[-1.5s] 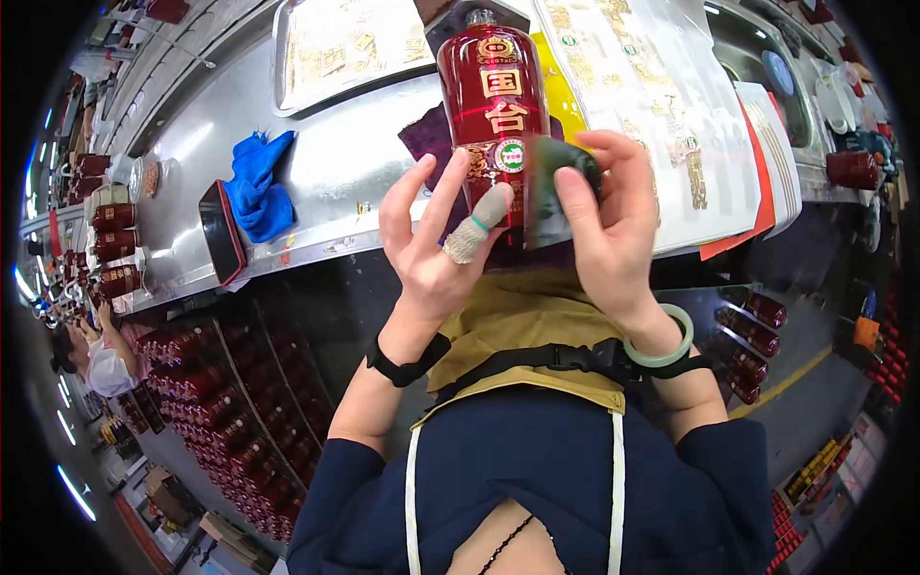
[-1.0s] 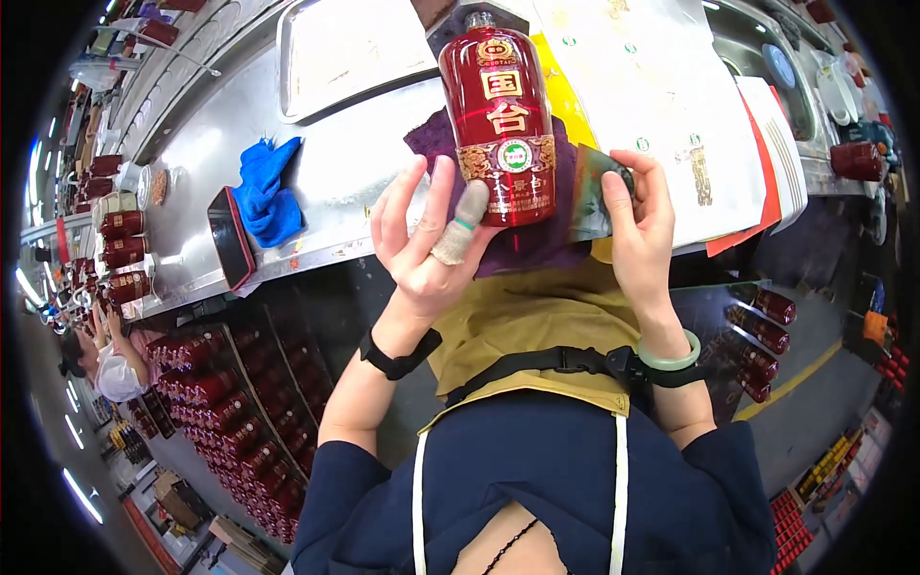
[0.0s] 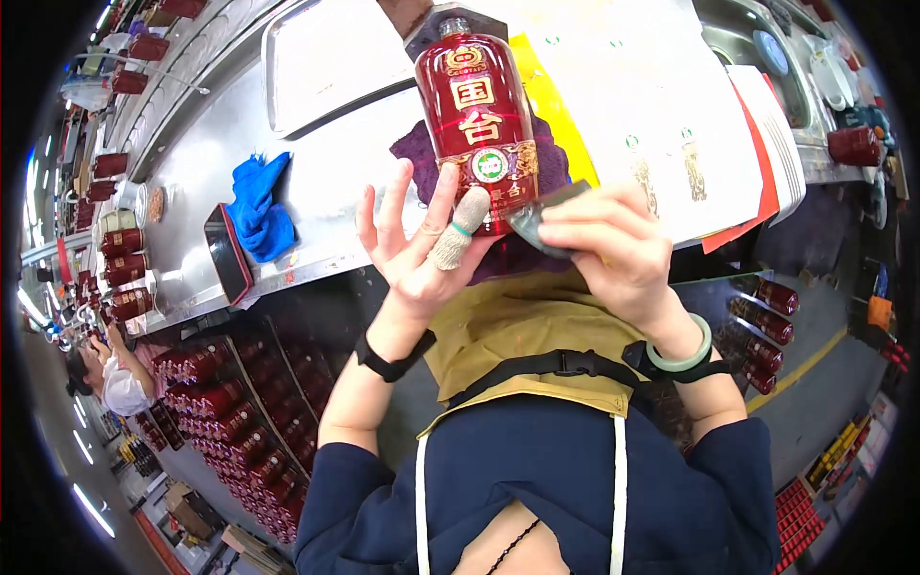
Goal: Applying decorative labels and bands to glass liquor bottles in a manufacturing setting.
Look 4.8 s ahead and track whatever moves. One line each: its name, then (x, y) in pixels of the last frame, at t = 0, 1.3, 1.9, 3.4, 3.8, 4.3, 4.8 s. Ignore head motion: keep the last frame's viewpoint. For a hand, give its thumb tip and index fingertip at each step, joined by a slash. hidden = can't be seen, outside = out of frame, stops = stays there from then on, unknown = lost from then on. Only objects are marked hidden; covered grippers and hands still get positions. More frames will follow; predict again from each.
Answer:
dark green squeegee card: (546, 223) (507, 202) (476, 71) hidden hidden hidden hidden
left hand: (488, 232)/(483, 195) (497, 223)/(445, 153) (513, 228)/(420, 142) (497, 226)/(427, 141) (491, 224)/(425, 143) (494, 225)/(426, 145) (504, 222)/(425, 149)
right hand: (577, 237)/(562, 227) (543, 227)/(513, 216) (506, 77)/(488, 64) (733, 93)/(752, 115) (761, 110)/(771, 122) (782, 114)/(782, 125) (790, 112)/(790, 120)

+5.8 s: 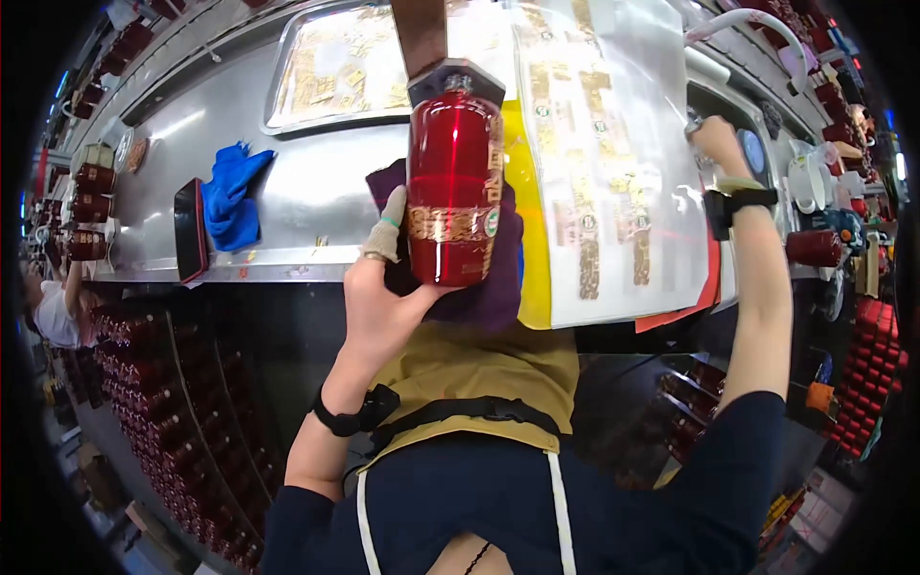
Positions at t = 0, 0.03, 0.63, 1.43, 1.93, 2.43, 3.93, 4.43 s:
dark green squeegee card: hidden hidden (605, 280) (544, 294) (541, 295) (540, 295) stops
thin gold decal strip: hidden hidden (545, 259) (468, 277) stops
left hand: (451, 271)/(403, 190) (453, 272)/(404, 191) (455, 270)/(406, 190) (440, 272)/(408, 207) (436, 271)/(409, 208) (440, 271)/(411, 209) (423, 266)/(395, 206) (456, 304)/(434, 260)
right hand: (693, 133)/(702, 132) (695, 130)/(706, 131) (563, 264)/(569, 261) (490, 282)/(500, 282) (487, 277)/(501, 282) stops

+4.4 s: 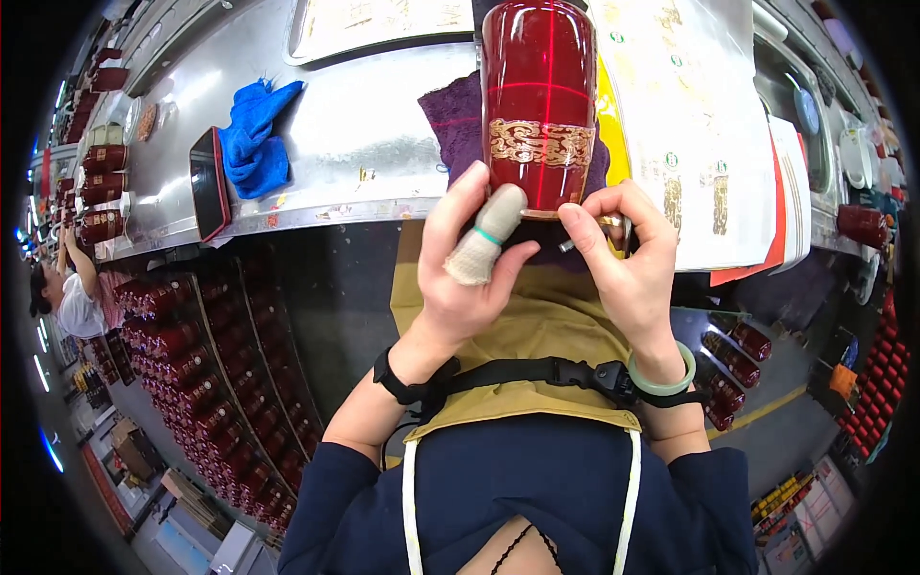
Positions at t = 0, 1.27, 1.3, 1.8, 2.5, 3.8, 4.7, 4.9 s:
dark green squeegee card: (624, 234) (625, 234) (624, 234) (650, 235) (662, 229) (656, 227) stops
thin gold decal strip: (543, 214) (550, 215) (549, 215) (552, 214) (560, 213) stops
left hand: (532, 244)/(515, 190) (517, 221)/(521, 198) (514, 219)/(520, 199) (506, 205)/(501, 186) (502, 210)/(506, 192) (504, 213)/(517, 185) (521, 209)/(531, 193) (526, 204)/(528, 185)
right hand: (564, 216)/(584, 221) (563, 216)/(583, 221) (563, 216)/(583, 221) (588, 219)/(603, 226) (605, 216)/(616, 223) (600, 214)/(614, 220) (596, 215)/(610, 219) (593, 213)/(608, 217)

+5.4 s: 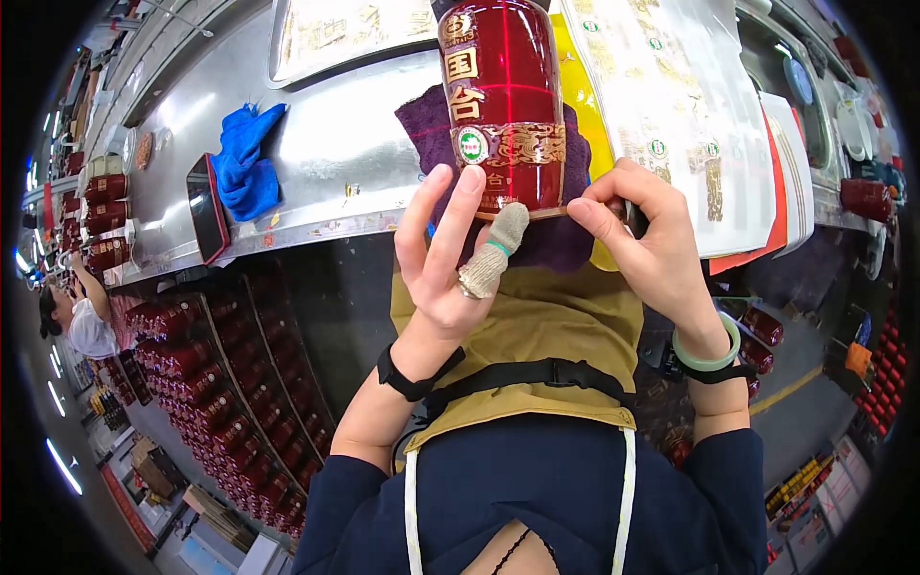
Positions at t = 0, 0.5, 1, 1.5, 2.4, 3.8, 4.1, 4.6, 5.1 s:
left hand: (494, 212)/(507, 202) (490, 212)/(482, 186) (488, 212)/(473, 185) (520, 218)/(509, 213) (505, 215)/(518, 193) (515, 225)/(504, 216) (490, 213)/(484, 196) (495, 213)/(510, 192) (490, 215)/(490, 197)

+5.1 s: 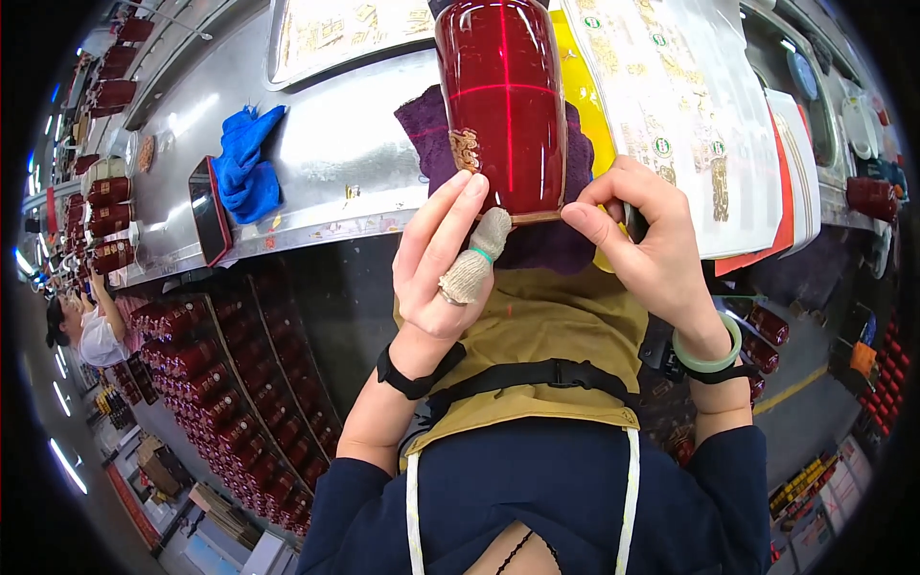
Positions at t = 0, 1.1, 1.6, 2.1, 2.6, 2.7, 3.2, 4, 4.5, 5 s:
dark green squeegee card: hidden (626, 220) (623, 222) (628, 216) (596, 216) (597, 217) (594, 219) (614, 206) (554, 243) (568, 240)
thin gold decal strip: (536, 217) (538, 217) (527, 217) (546, 214) (523, 218) (526, 218) (522, 217) (506, 217) (502, 215) (504, 209)
left hand: (491, 217)/(490, 199) (496, 218)/(498, 194) (488, 213)/(486, 196) (497, 216)/(512, 205) (490, 209)/(493, 199) (489, 209)/(494, 198) (493, 214)/(488, 193) (525, 224)/(502, 191) (492, 216)/(477, 146) (490, 205)/(451, 139)

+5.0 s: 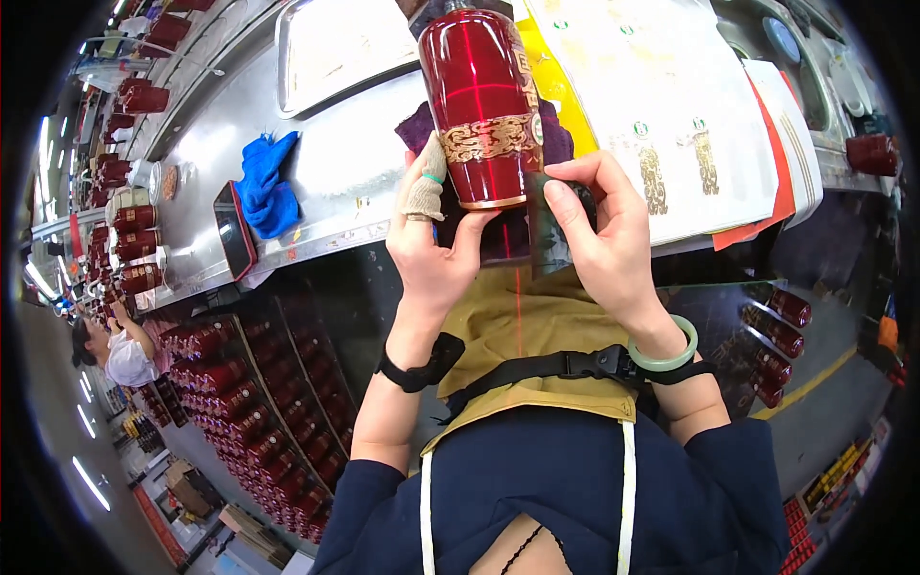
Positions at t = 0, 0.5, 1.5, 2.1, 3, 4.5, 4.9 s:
dark green squeegee card: (555, 224) (556, 222) (559, 224) (562, 221) (565, 225) hidden (594, 191)
thin gold decal strip: (494, 203) (497, 202) (495, 204) (494, 205) (500, 203) (516, 196) (504, 194)
left hand: (484, 202)/(439, 145) (485, 198)/(442, 131) (509, 199)/(526, 141) (490, 210)/(453, 142) (480, 204)/(434, 129) (516, 198)/(444, 123) (516, 183)/(447, 111)
right hand: (551, 188)/(552, 178) (555, 189)/(556, 179) (557, 188)/(558, 177) (562, 183)/(563, 177) (566, 178)/(568, 176) (576, 178)/(581, 180) (544, 171)/(555, 168)

